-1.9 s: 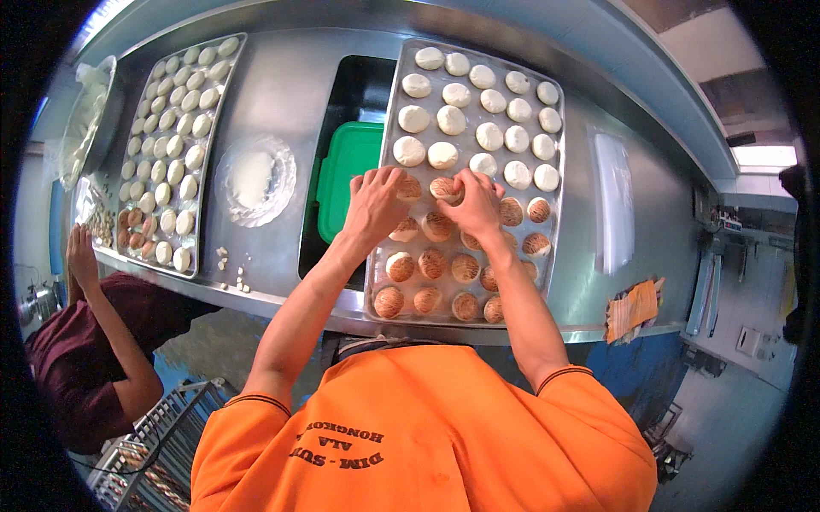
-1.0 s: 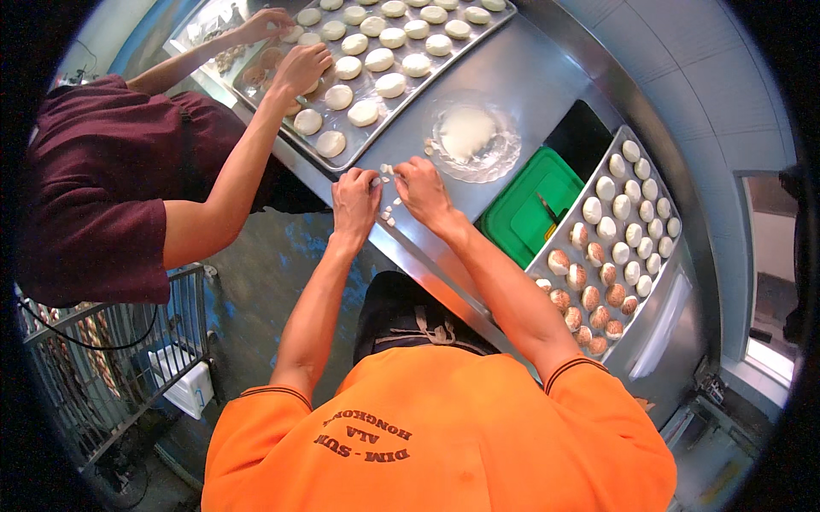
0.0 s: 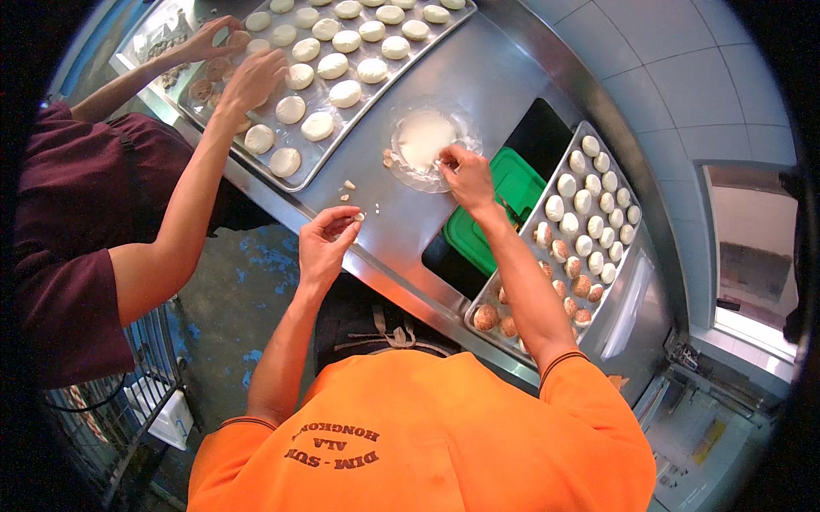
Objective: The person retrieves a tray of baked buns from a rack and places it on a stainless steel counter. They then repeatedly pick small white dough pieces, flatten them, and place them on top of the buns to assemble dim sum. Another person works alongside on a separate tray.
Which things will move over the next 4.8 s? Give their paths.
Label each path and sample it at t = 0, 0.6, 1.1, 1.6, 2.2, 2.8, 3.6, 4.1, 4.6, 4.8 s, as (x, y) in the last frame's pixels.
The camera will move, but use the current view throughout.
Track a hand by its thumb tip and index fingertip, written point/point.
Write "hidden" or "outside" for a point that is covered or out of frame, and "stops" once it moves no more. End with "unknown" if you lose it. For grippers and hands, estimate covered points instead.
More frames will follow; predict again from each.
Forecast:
brown-topped bun: (555, 207) (555, 207) (555, 207) (555, 207) (555, 207) (555, 207) (558, 191) (547, 192) (549, 193) (556, 209)
brown-topped bun: (569, 227) (569, 227) (569, 227) (569, 227) (569, 227) (569, 227) (573, 209) (561, 209) (557, 210) (555, 209)
small white dough piece: (359, 216) (401, 220) (482, 236) (535, 251) hidden hidden hidden hidden hidden hidden
small white dough piece: (439, 160) (443, 185) (499, 243) (558, 272) (558, 240) hidden hidden hidden hidden hidden
left hand: (359, 223)/(355, 211) (398, 224)/(394, 211) (473, 237)/(475, 222) (533, 252)/(531, 241) (511, 183)/(515, 175) (520, 190)/(524, 171) (526, 198)/(530, 175) (515, 200)/(528, 177) (520, 203)/(530, 181) (498, 212)/(502, 192)
right hand: (441, 164)/(442, 156) (450, 186)/(462, 174) (496, 255)/(515, 248) (557, 281)/(572, 278) (558, 247)/(564, 245) (544, 213)/(548, 204) (534, 211)/(548, 199) (527, 213)/(545, 209) stops

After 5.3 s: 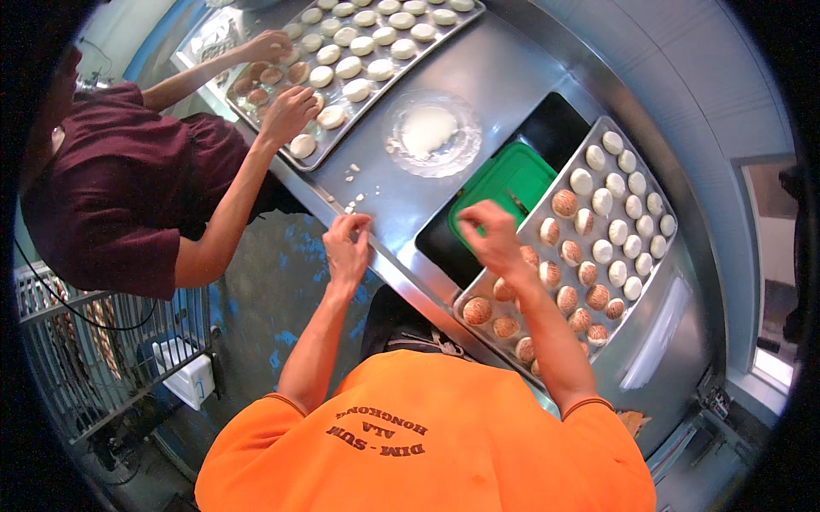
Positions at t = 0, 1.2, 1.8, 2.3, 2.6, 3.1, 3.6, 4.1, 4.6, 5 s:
small white dough piece: hidden hidden (387, 164) (393, 212) (405, 228) (406, 228) (422, 217) (415, 211) (508, 246) (557, 248)
small white dough piece: hidden hidden hidden (401, 209) (447, 192) (458, 187) (438, 172) (436, 192) (525, 253) (589, 284)
left hand: (367, 225)/(368, 218) (413, 170)/(408, 147) (392, 169)/(393, 157) (397, 220)/(396, 198) (401, 225)/(406, 225) (400, 225)/(403, 222) (415, 217)/(419, 212) (411, 214)/(416, 205) (498, 244)/(503, 235) (553, 249)/(553, 242)
right hand: (469, 224)/(469, 218) (447, 184)/(442, 187) (444, 191)/(442, 196) (399, 213)/(401, 209) (446, 198)/(446, 191) (455, 187)/(459, 189) (438, 173)/(443, 172) (445, 195)/(444, 191) (521, 263)/(532, 257) (586, 293)/(591, 291)

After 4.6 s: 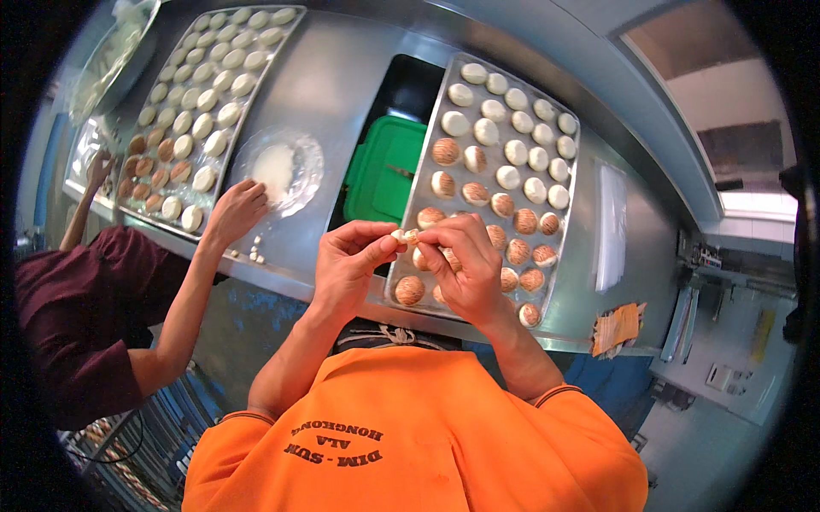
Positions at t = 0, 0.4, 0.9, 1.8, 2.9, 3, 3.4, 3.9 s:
brown-topped bun: (509, 177) (509, 177) (509, 177) (488, 167) (485, 167) (483, 167) (481, 169) (488, 175)
brown-topped bun: (534, 189) (534, 189) (534, 189) (505, 178) (507, 176) (505, 176) (505, 178) (516, 180)
small white dough piece: (398, 236) (459, 206) hidden hidden hidden hidden hidden hidden
small white dough piece: (411, 236) (510, 223) (528, 215) hidden hidden hidden hidden hidden
left hand: (386, 239)/(389, 227) (455, 210)/(453, 203) (471, 172)/(468, 168) (470, 187)/(479, 155) (476, 183)/(483, 159) (474, 184)/(482, 159) (471, 184)/(485, 164) (475, 173)/(478, 164)
right hand: (413, 247)/(420, 236) (513, 233)/(517, 228) (532, 221)/(533, 219) (494, 194)/(503, 167) (492, 186)/(510, 177) (491, 187)/(509, 177) (489, 189)/(509, 177) (514, 197)/(524, 197)

